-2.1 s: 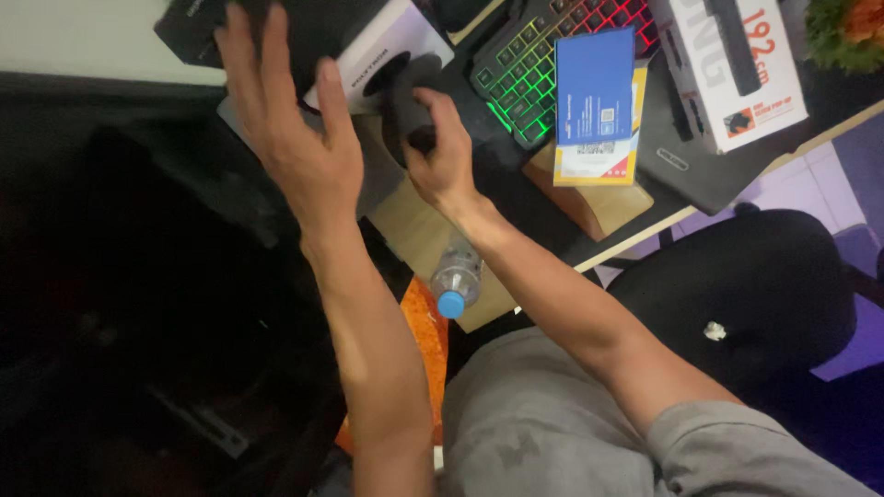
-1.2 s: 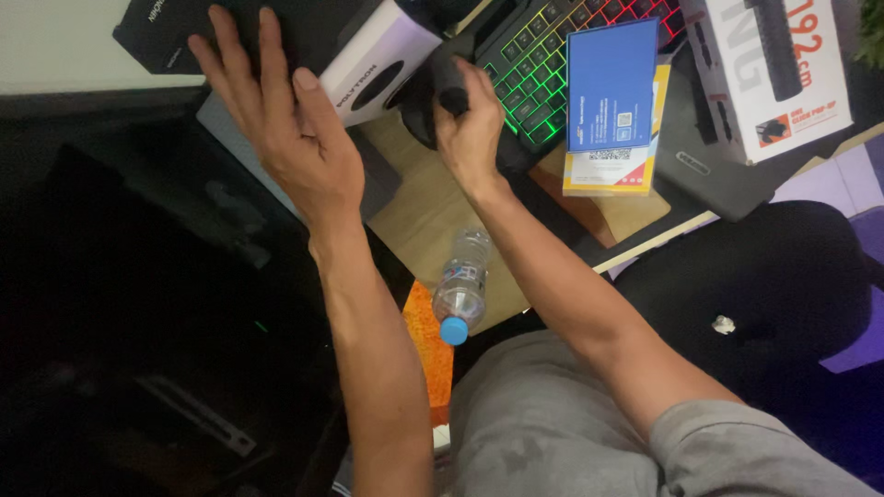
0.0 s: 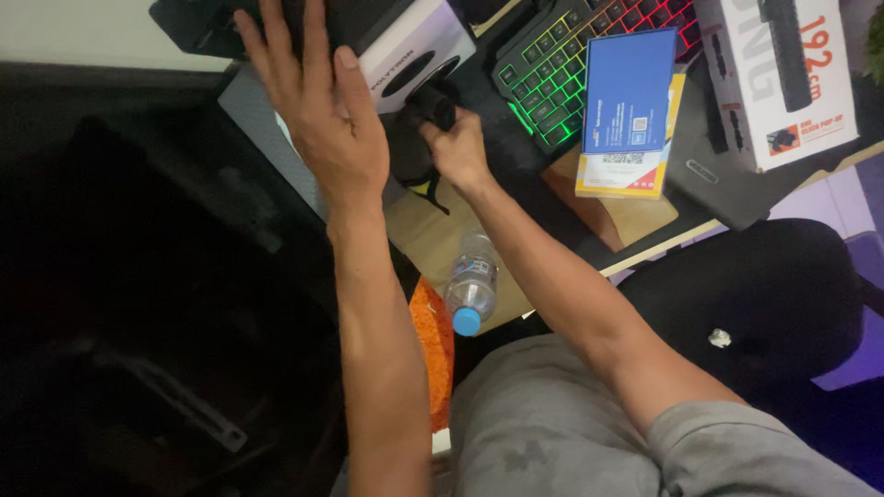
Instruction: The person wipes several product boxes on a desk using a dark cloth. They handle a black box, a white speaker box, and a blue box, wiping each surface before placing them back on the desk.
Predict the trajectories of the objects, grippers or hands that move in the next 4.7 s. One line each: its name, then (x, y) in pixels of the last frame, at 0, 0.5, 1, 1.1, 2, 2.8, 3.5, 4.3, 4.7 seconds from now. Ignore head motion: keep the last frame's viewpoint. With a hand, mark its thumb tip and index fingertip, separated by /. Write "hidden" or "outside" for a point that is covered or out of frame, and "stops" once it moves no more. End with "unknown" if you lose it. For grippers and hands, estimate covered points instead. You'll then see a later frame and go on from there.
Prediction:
dark cloth with yellow trim: (417, 131) (409, 143) (466, 95) (457, 96) (420, 147) (425, 136) (443, 130) (441, 87) (459, 78)
left hand: (343, 61)/(314, 0) (349, 60)/(320, 1) (347, 62)/(316, 1) (344, 59)/outside (356, 59)/(326, 4) (354, 67)/(326, 16) (355, 66)/(330, 15) (341, 64)/(311, 8) (339, 66)/(308, 5)
right hand: (417, 122)/(415, 114) (405, 146)/(406, 120) (465, 118)/(480, 74) (460, 125)/(460, 71) (417, 149)/(415, 120) (423, 128)/(425, 104) (446, 98)/(444, 88) (433, 104)/(453, 63) (455, 86)/(477, 51)

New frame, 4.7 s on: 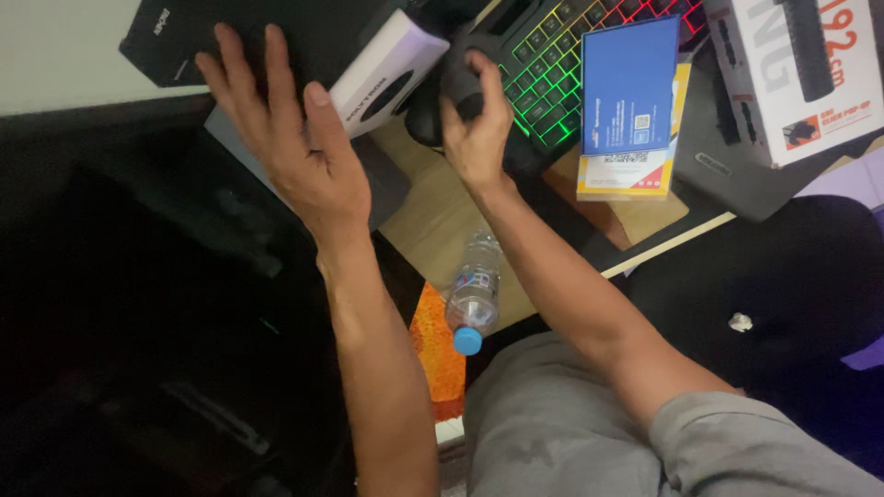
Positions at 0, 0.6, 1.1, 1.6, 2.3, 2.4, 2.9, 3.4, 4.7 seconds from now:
dark cloth with yellow trim: (450, 86) (467, 79) (461, 124) (440, 172) (367, 189) (363, 192) (432, 136) (423, 166) (473, 136)
left hand: (313, 100)/(275, 36) (312, 112)/(273, 44) (312, 164)/(267, 102) (332, 177)/(301, 129) (277, 162)/(282, 90) (271, 165)/(278, 95) (324, 166)/(318, 120) (350, 164)/(323, 116) (351, 175)/(323, 128)
right hand: (447, 93)/(468, 57) (471, 73)/(481, 38) (466, 115)/(463, 62) (437, 169)/(434, 122) (384, 237)/(338, 198) (378, 241)/(333, 204) (446, 177)/(419, 129) (443, 194)/(418, 158) (462, 149)/(469, 126)

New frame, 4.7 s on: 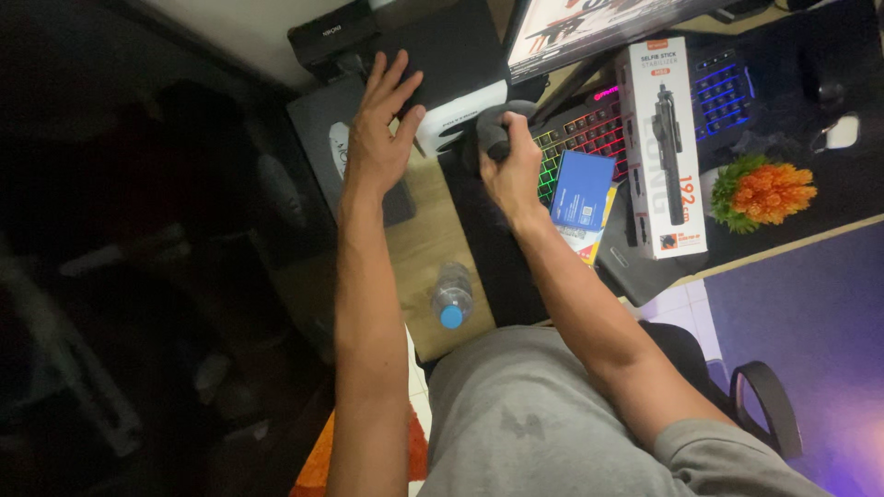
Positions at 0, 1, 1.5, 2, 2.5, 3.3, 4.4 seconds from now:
dark cloth with yellow trim: (497, 128) (480, 140) (478, 179) (500, 200) (481, 225) (477, 219) (482, 171)
left hand: (422, 111)/(420, 75) (424, 110)/(421, 73) (420, 108)/(419, 73) (420, 127)/(415, 96) (456, 184)/(461, 183) (451, 179)/(454, 173) (438, 80)/(402, 35)
right hand: (485, 138)/(499, 118) (475, 162)/(478, 127) (487, 166)/(490, 147) (488, 183)/(497, 171) (465, 236)/(470, 196) (459, 218)/(464, 165) (469, 131)/(468, 124)

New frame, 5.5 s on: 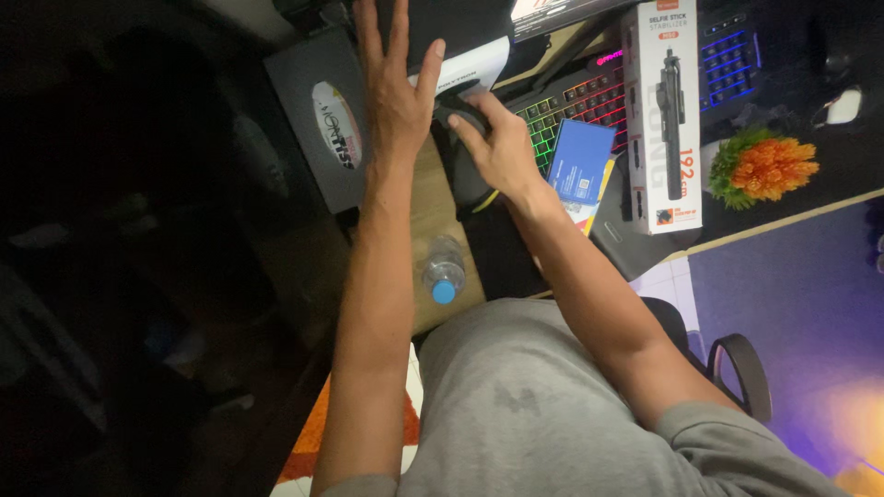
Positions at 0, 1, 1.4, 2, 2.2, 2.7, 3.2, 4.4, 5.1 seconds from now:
dark cloth with yellow trim: (468, 155) (457, 155) (467, 146) (470, 145) (470, 148) (468, 156) (467, 155) (488, 151) (552, 203)
left hand: (439, 50)/outside (443, 48)/(402, 2) (440, 47)/outside (437, 50)/outside (437, 52)/(397, 3) (434, 51)/outside (435, 52)/outside (434, 52)/(394, 0) (429, 101)/(390, 49)
right hand: (452, 120)/(465, 100) (451, 97)/(463, 110) (458, 112)/(471, 109) (461, 108)/(479, 111) (454, 109)/(467, 96) (449, 109)/(454, 113) (451, 100)/(463, 123) (486, 92)/(492, 116) (563, 156)/(558, 145)

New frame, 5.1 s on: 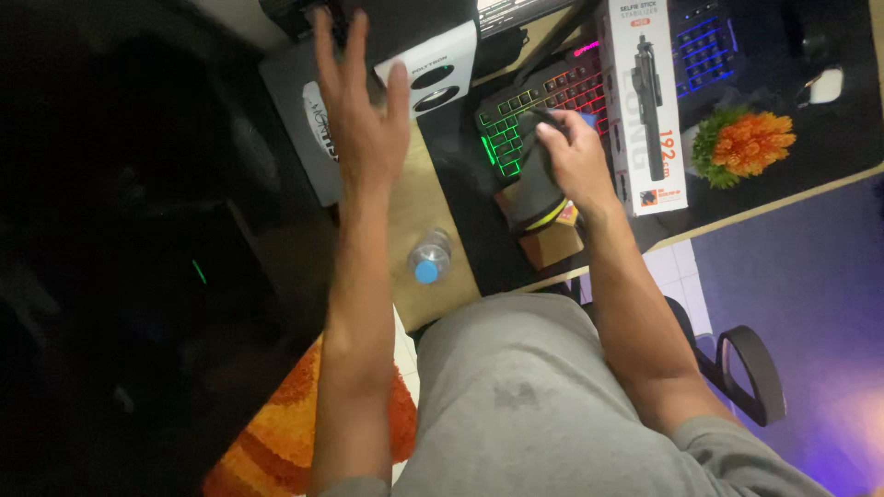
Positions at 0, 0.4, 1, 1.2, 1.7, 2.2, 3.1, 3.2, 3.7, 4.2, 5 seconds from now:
dark cloth with yellow trim: (536, 177) (530, 195) (455, 125) (445, 123) (430, 141) (464, 155) (616, 217) (622, 219) (642, 236) (639, 223) (534, 293)
blue box: (587, 124) (587, 124) (587, 124) (587, 124) (587, 124) (587, 124) (587, 124) (587, 124) (564, 145) (573, 163) (516, 205)
left hand: (404, 70)/(363, 19) (430, 173)/(416, 135) (385, 64)/(375, 28) (386, 58)/(375, 26) (389, 56)/(377, 20) (390, 58)/(377, 21) (565, 178)/(538, 130) (567, 181)/(537, 132) (581, 174)/(545, 125) (580, 184)/(547, 136) (501, 226)/(484, 162)
right hand: (543, 128)/(540, 119) (527, 179)/(541, 146) (455, 122)/(454, 91) (449, 118)/(450, 89) (419, 110)/(421, 98) (457, 131)/(458, 111) (622, 177)/(628, 157) (631, 180)/(635, 161) (644, 200)/(648, 181) (643, 189)/(647, 164) (544, 323)/(529, 297)

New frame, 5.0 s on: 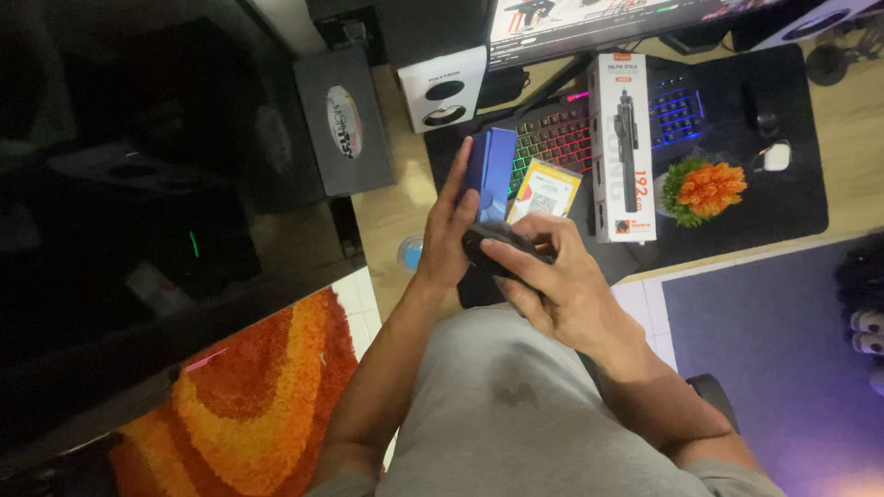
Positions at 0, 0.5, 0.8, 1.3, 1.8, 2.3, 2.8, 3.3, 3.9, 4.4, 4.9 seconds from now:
dark cloth with yellow trim: (497, 248) (475, 229) (501, 189) (465, 236) (460, 263) (532, 214) (514, 247) (513, 216) (510, 188) (442, 248) (447, 284)
blue box: (490, 177) (471, 208) (470, 230) (455, 202) (459, 210) (479, 254) (486, 273) (470, 279) (473, 242) (455, 207) (450, 210)
left hand: (475, 195)/(467, 144) (463, 224)/(456, 156) (469, 245)/(460, 169) (433, 196)/(433, 146) (435, 210)/(443, 158) (468, 292)/(472, 185) (481, 312)/(488, 195) (447, 303)/(492, 209) (444, 239)/(475, 176) (416, 204)/(451, 151) (407, 198)/(436, 143)
right hand: (505, 283)/(492, 246) (487, 251)/(471, 218) (511, 201)/(501, 159) (476, 271)/(454, 237) (476, 297)/(454, 267) (541, 216)/(527, 183) (546, 261)/(512, 241) (541, 230)/(513, 204) (519, 212)/(511, 178) (468, 279)/(438, 248) (480, 308)/(444, 290)

